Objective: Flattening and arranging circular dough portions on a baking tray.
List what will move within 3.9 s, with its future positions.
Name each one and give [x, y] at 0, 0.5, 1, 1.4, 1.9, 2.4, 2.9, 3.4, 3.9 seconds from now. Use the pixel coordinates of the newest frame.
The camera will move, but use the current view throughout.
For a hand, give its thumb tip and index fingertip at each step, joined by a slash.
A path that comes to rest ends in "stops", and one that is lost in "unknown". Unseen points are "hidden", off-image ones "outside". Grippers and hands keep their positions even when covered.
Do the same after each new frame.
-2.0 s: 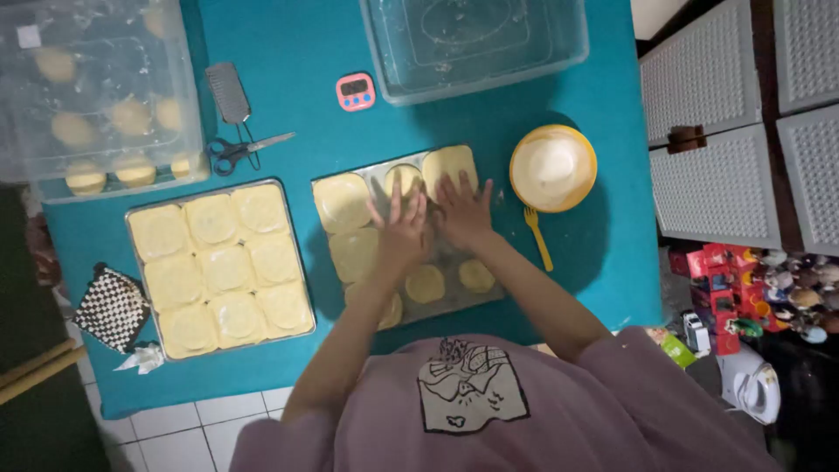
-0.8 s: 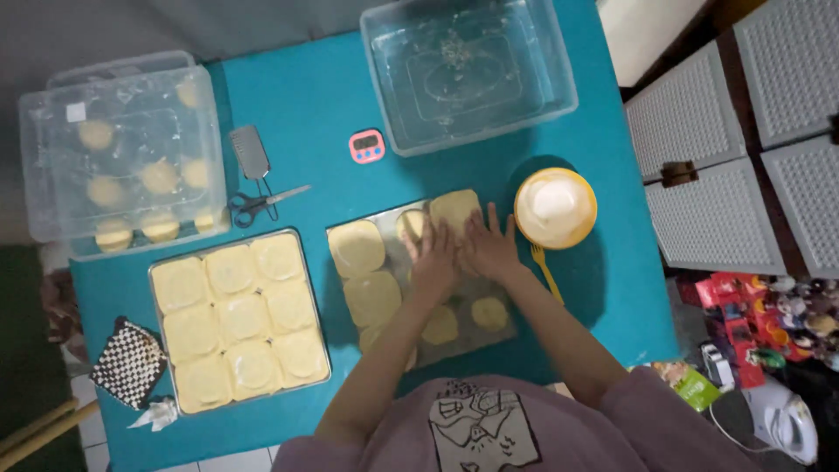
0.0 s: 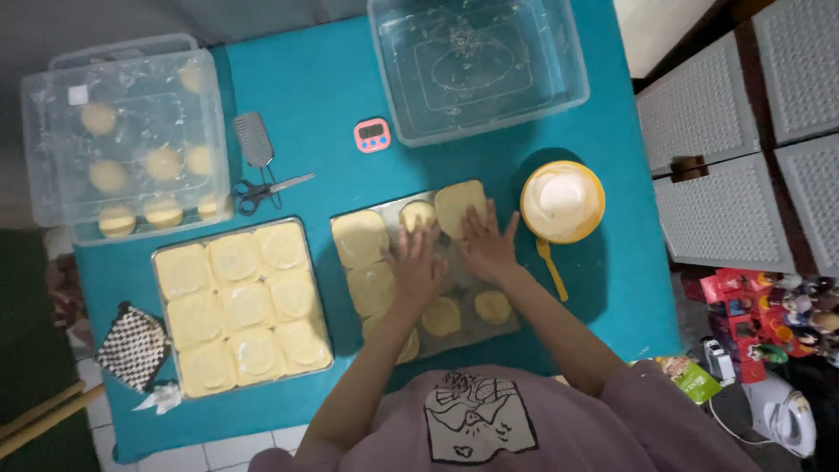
flattened squarish dough portion: [460, 207] [466, 214] [466, 214] [466, 214] [458, 200] [460, 192] [468, 192] stops
left hand: [440, 262]/[430, 227] [372, 290]/[353, 271] [368, 283]/[346, 267] [404, 278]/[387, 255] [410, 272]/[396, 248] [458, 238]/[452, 209] [455, 247]/[449, 222] [436, 273]/[428, 241] [396, 282]/[381, 261]
right hand: [461, 241]/[465, 214] [495, 245]/[510, 224] [479, 261]/[487, 235] [449, 251]/[460, 227] [432, 218]/[439, 189] [473, 222]/[472, 195] [452, 223]/[456, 198] [521, 186]/[535, 160] [539, 198]/[555, 194]

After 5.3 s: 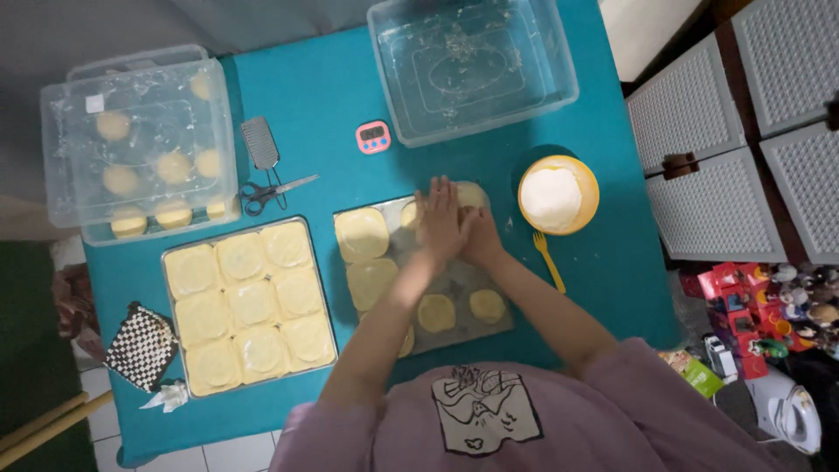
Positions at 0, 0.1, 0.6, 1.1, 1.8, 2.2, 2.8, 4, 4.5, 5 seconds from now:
yellow plastic fork: [549, 262] [549, 262] [549, 262] [549, 262] [549, 262] [549, 262] [530, 254] [463, 226] [489, 233] [490, 225]
small clear plastic cup: [461, 207] [463, 205] [463, 199] [460, 198] [459, 198] [473, 185] [575, 210] stops
left hand: [474, 212]/[451, 181] [475, 208]/[452, 179] [478, 201]/[451, 175] [479, 198]/[449, 174] [478, 199]/[448, 174] [424, 196]/[418, 181] [303, 280]/[307, 272] [155, 371]/[192, 312] [441, 370]/[449, 343] [511, 413]/[505, 408]
right hand: [447, 235]/[445, 210] [444, 238]/[443, 206] [443, 231]/[442, 195] [440, 228]/[440, 190] [440, 229]/[440, 192] [466, 221]/[466, 203] [525, 257]/[533, 256] [460, 227]/[460, 214] [489, 237]/[489, 226] [489, 223]/[489, 210]

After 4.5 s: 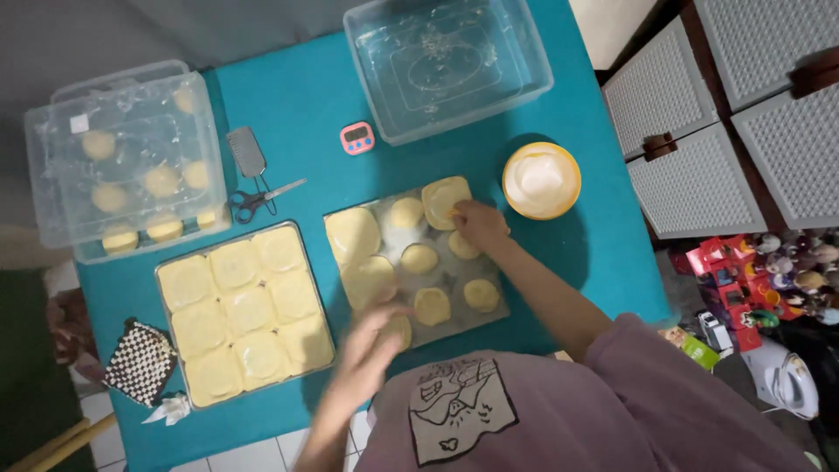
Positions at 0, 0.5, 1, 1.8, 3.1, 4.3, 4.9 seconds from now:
yellow plastic fork: [455, 214] [455, 206] [459, 216] [454, 210] [524, 251] stops
left hand: [397, 338]/[404, 312] [478, 382]/[474, 378] [466, 353]/[454, 353] [338, 293]/[328, 286] [341, 305]/[338, 296] [451, 266]/[446, 240] [444, 259]/[439, 234]
right hand: [456, 218]/[456, 208] [454, 204]/[454, 192] [459, 219]/[460, 209] [452, 215]/[453, 203] [456, 267]/[461, 236] [454, 263]/[455, 237] [452, 249]/[449, 228]

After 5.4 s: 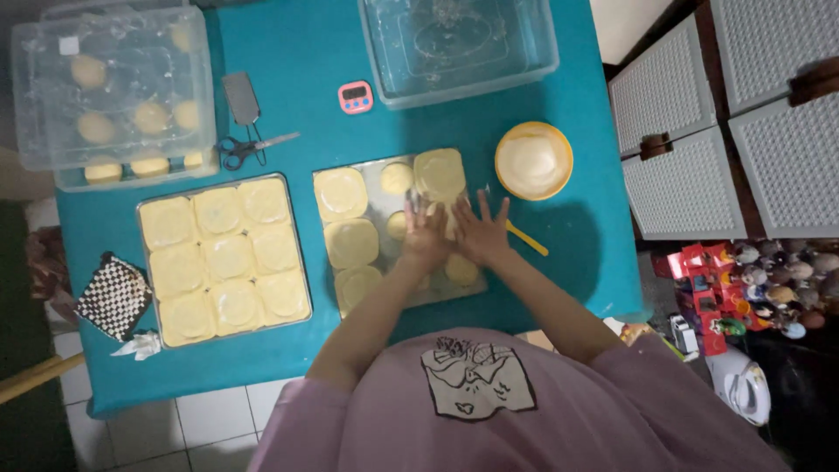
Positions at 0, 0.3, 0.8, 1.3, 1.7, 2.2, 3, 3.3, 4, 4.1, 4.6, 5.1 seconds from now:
rimmed baking tray full of flattened dough: [225, 258] [225, 258] [225, 258] [225, 258] [225, 258] [225, 258] [261, 262] [282, 260] [310, 268] stops
left hand: [458, 240]/[447, 208] [450, 254]/[448, 226] [438, 266]/[437, 243] [439, 267]/[437, 240] [335, 259]/[326, 238] [160, 285]/[138, 284] [134, 293]/[129, 282] [142, 297]/[137, 283] [132, 305]/[121, 276] [133, 305]/[124, 278] [115, 319]/[106, 291] [130, 349]/[128, 321]
right hand: [456, 228]/[455, 202] [453, 246]/[451, 220] [440, 241]/[434, 221] [448, 252]/[452, 228] [448, 261]/[456, 238] [349, 263]/[354, 253] [314, 271]/[317, 266] [314, 270]/[321, 264] [166, 260]/[157, 238] [169, 260]/[164, 236] [232, 286]/[227, 268] [190, 340]/[172, 322]

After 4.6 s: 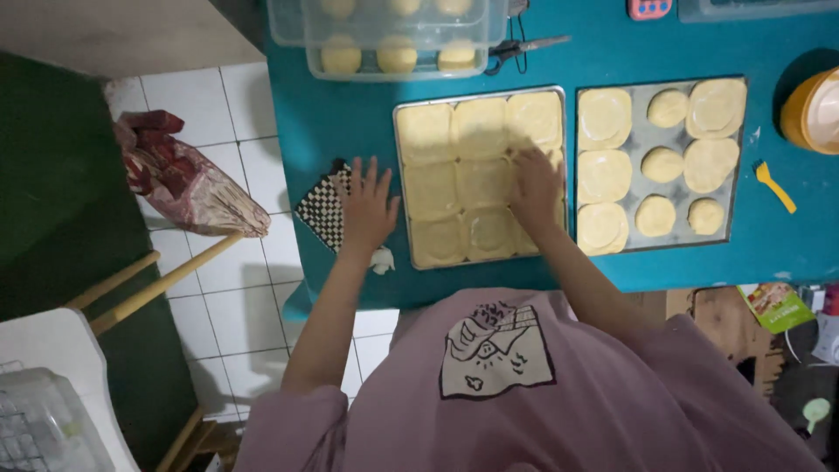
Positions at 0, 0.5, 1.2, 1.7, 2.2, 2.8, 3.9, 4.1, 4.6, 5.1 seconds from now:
left hand: [397, 200]/[387, 171] [410, 231]/[406, 203] [401, 160]/[396, 139] [406, 139]/[398, 110] [408, 135]/[403, 113] [463, 136]/[464, 104] [457, 187]/[454, 168] [462, 220]/[460, 203] [511, 206]/[509, 192] [516, 201]/[512, 200]
right hand: [514, 179]/[510, 160] [457, 229]/[443, 209] [441, 151]/[434, 142] [444, 132]/[436, 109] [419, 134]/[411, 109] [513, 130]/[511, 105] [592, 177]/[589, 160] [555, 207]/[556, 195] [544, 198]/[547, 184] [545, 200]/[546, 191]

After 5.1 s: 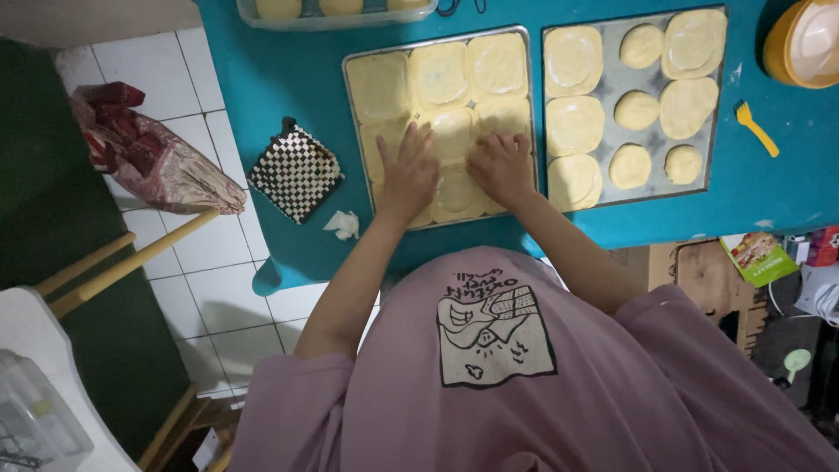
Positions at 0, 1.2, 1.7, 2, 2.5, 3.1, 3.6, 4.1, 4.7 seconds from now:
round dough portion: [688, 108] [688, 108] [688, 108] [688, 108] [688, 108] [688, 108] [688, 108] [688, 108] [601, 73]
left hand: [436, 170]/[432, 170] [388, 184]/[380, 171] [401, 174]/[396, 173] [395, 197]/[392, 188] [403, 244]/[403, 222] [432, 226]/[414, 186] [464, 217]/[444, 175] [569, 154]/[555, 106] [640, 68]/[639, 18]
right hand: [469, 168]/[468, 159] [422, 175]/[420, 160] [414, 173]/[413, 163] [441, 197]/[435, 186] [460, 224]/[448, 211] [541, 223]/[536, 208] [579, 210]/[577, 193] [655, 149]/[658, 129] [648, 43]/outside

